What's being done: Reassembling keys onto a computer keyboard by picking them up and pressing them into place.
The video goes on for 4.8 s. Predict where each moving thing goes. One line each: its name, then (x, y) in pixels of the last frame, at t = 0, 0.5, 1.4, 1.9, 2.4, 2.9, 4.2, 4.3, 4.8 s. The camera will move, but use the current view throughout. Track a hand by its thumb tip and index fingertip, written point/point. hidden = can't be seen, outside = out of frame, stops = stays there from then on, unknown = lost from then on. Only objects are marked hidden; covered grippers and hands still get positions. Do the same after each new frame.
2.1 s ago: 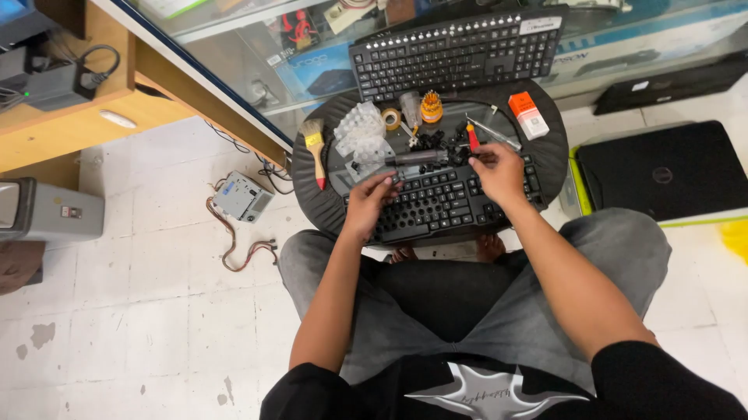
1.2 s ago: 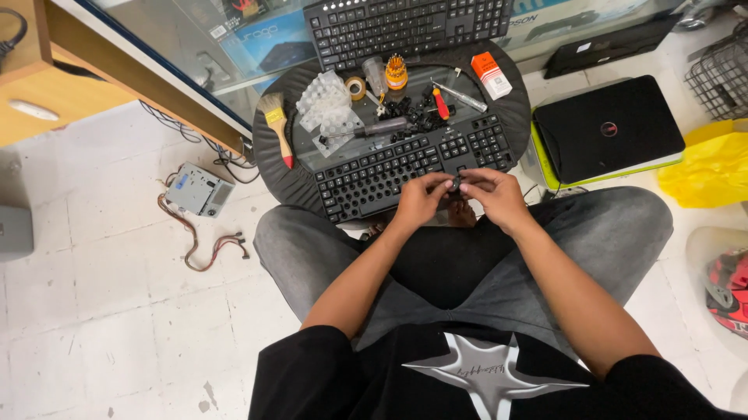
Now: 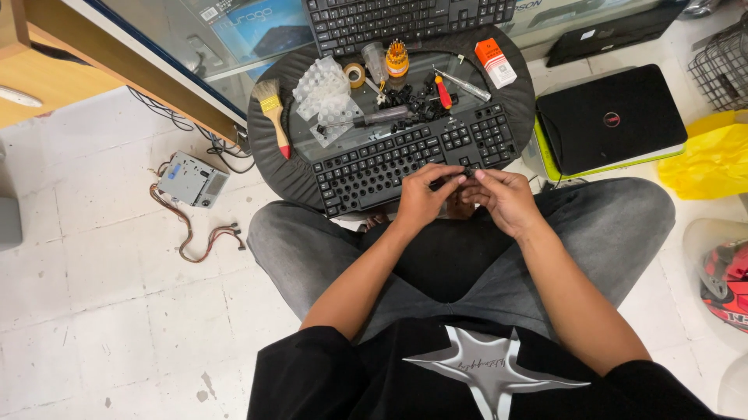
left hand: (463, 177)/(463, 166) (453, 179)/(461, 188) (450, 173)/(464, 181) stops
right hand: (476, 172)/(468, 171) (474, 170)/(478, 162) (465, 172)/(468, 168) (469, 168)/(479, 164) (466, 165)/(482, 172) (466, 170)/(478, 160) stops

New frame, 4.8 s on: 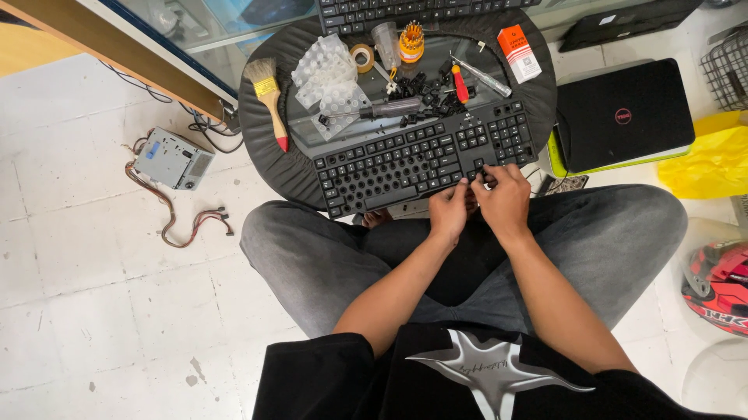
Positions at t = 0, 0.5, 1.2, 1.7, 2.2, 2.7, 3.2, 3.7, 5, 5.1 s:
black keycap: hidden hidden hidden hidden hidden hidden hidden (424, 76) (487, 79) (494, 78)
left hand: (471, 179)/(476, 189) (471, 178)/(476, 187) (470, 180)/(476, 187) (472, 182)/(477, 188) (481, 188)/(486, 194) (447, 192)/(437, 167) (438, 195)/(433, 166) (421, 153)/(417, 144) (390, 97)/(391, 74) (396, 99)/(396, 74)
right hand: (482, 176)/(486, 166) (482, 176)/(488, 166) (484, 169)/(515, 163) (479, 167)/(510, 172) (537, 127)/(564, 120) (434, 91)/(428, 87) (397, 106)/(386, 103) (428, 77)/(424, 66) (482, 89)/(491, 69) (491, 85)/(492, 66)

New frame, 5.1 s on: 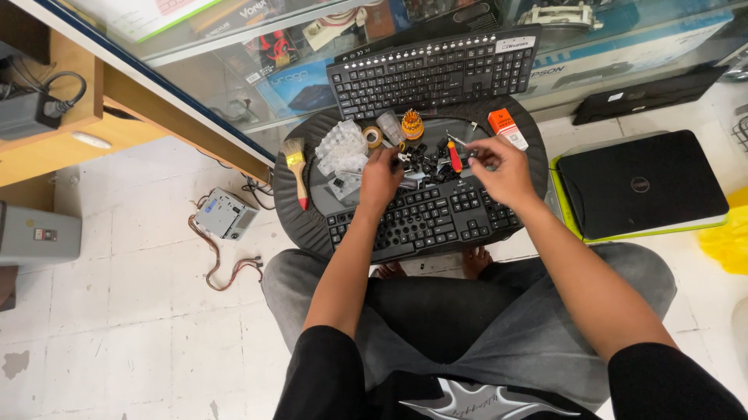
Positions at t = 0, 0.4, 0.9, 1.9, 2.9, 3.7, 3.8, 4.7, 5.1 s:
black keycap: (472, 154) (521, 153) (505, 200) (506, 204) (496, 202) (410, 205) (400, 205) (414, 182) (418, 188)
left hand: (399, 170)/(398, 150) (389, 207)/(388, 194) (391, 211)/(397, 202) (391, 210)/(399, 205) (391, 211)/(394, 201) (292, 239)/(306, 236) (304, 240)/(305, 240) (320, 239)/(318, 237) (329, 233)/(328, 230)
right hand: (471, 160)/(469, 145) (522, 160)/(523, 140) (507, 205)/(498, 196) (507, 212)/(505, 198) (498, 210)/(494, 196) (413, 212)/(406, 203) (404, 212)/(394, 201) (417, 188)/(412, 174) (421, 194)/(415, 181)

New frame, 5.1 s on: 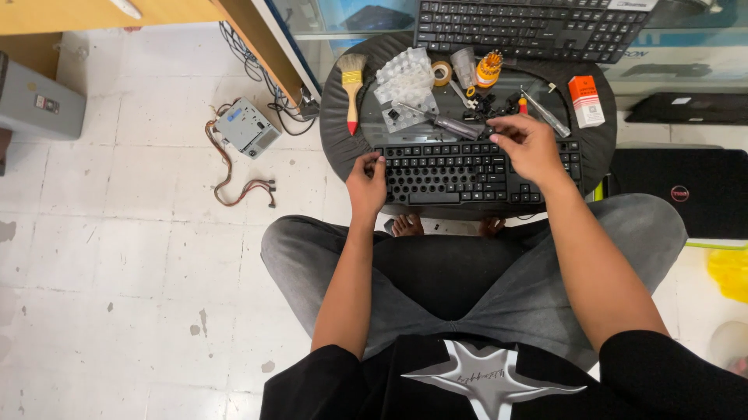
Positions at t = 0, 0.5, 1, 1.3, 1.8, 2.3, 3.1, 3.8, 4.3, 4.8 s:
black keycap: (491, 131) (475, 174) (474, 172) (470, 171) (486, 176) (476, 182) (464, 168) (463, 167) stops
left hand: (380, 159)/(377, 156) (472, 172)/(468, 169) (472, 172)/(471, 172) (465, 173)/(465, 171) (440, 178)/(438, 166) (426, 175)/(424, 164) (427, 175)/(425, 163) (426, 173)/(425, 162) (427, 174)/(425, 163) (440, 175)/(438, 162)
right hand: (491, 139)/(490, 122) (482, 179)/(476, 167) (479, 180)/(474, 166) (473, 175)/(473, 160) (492, 184)/(485, 176) (482, 189)/(474, 182) (466, 171)/(463, 164) (466, 170)/(464, 162) (469, 166)/(466, 158) (467, 166)/(467, 156)

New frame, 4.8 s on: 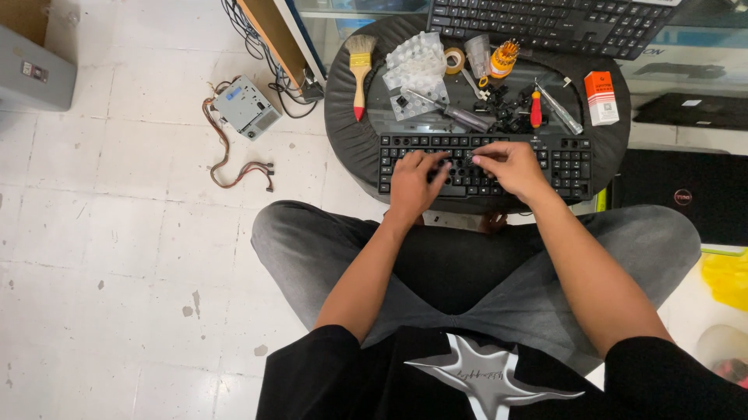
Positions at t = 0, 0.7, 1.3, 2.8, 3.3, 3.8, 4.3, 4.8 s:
black keycap: hidden hidden hidden hidden hidden hidden (501, 113) (483, 142)
left hand: (449, 168)/(447, 155) (462, 162)/(462, 155) (466, 164)/(468, 156) (466, 204)/(462, 163) (467, 205)/(462, 166) (467, 206)/(462, 164) (470, 202)/(465, 162) (471, 171)/(467, 152)
right hand: (476, 160)/(476, 150) (468, 170)/(470, 151) (477, 168)/(477, 151) (473, 167)/(469, 166) (472, 168)/(470, 169) (509, 128)/(510, 121) (498, 116)/(506, 107) (486, 146)/(489, 132)

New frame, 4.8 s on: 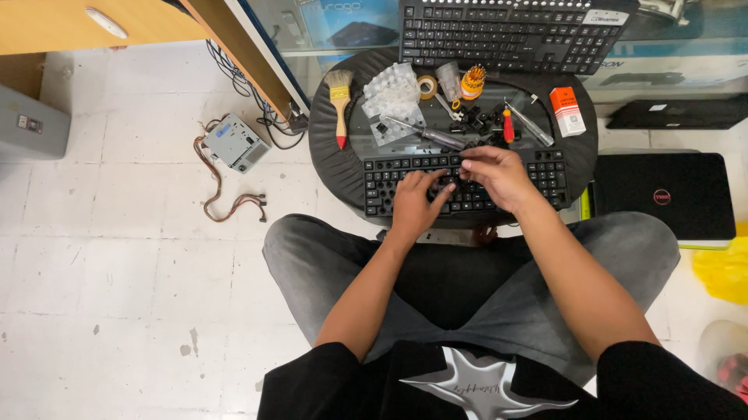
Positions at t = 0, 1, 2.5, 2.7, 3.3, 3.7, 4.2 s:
black keycap: (460, 161) (477, 171) (460, 184) (458, 184) hidden hidden hidden
left hand: (452, 190)/(446, 172) (470, 182)/(469, 171) (441, 178)/(438, 169) stops
right hand: (463, 164)/(465, 152) (481, 178)/(483, 164) (461, 194)/(460, 188) (457, 192)/(457, 188) (477, 158)/(475, 152) (498, 118)/(493, 111) (493, 116)/(489, 109)

